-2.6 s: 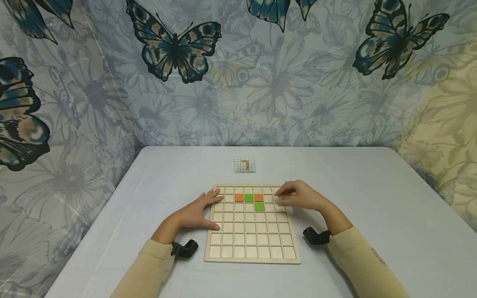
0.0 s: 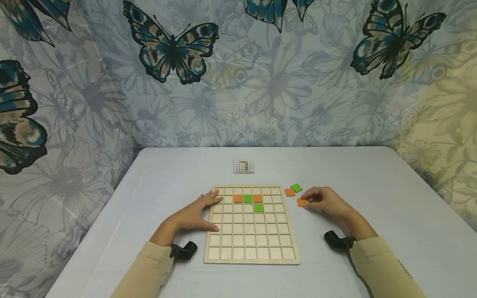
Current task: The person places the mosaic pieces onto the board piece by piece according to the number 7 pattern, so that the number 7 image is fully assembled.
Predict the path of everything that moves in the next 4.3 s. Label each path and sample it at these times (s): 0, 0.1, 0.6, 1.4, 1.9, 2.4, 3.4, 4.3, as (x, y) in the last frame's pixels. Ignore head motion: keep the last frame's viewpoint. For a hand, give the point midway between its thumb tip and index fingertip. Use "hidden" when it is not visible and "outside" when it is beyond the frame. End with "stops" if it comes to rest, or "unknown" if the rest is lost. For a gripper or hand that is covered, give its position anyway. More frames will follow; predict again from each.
orange square mosaic tile: (303, 202) (303, 202) (299, 201) (286, 203) (276, 203) (268, 204) (260, 212) (259, 217)
right hand: (311, 203) (311, 203) (306, 202) (293, 204) (283, 206) (275, 207) (267, 214) (266, 220)

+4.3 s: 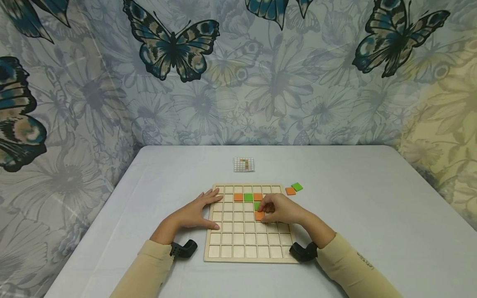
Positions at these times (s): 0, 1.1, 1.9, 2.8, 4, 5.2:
green square mosaic tile: (297, 187) (297, 187) (297, 187) (299, 188) (289, 190) (269, 207)
right hand: (266, 218) (296, 187) (305, 186) (306, 189) (298, 192) (277, 210)

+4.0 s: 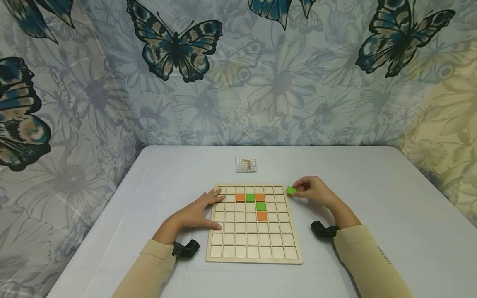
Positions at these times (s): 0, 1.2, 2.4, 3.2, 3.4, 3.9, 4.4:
green square mosaic tile: (291, 190) (271, 207) (263, 226) stops
right hand: (300, 192) (279, 210) (271, 229) (272, 229) (273, 223) (282, 203) (294, 194)

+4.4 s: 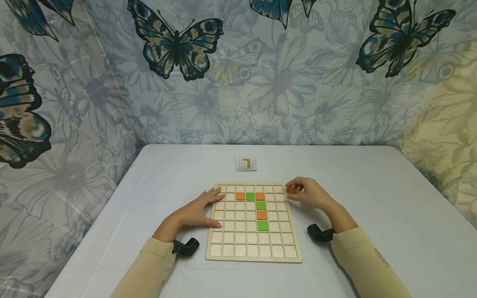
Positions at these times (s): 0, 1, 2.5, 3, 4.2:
orange square mosaic tile: (291, 190) (291, 191) (291, 195) (284, 203) (266, 230)
right hand: (294, 193) (300, 192) (298, 196) (291, 205) (274, 232)

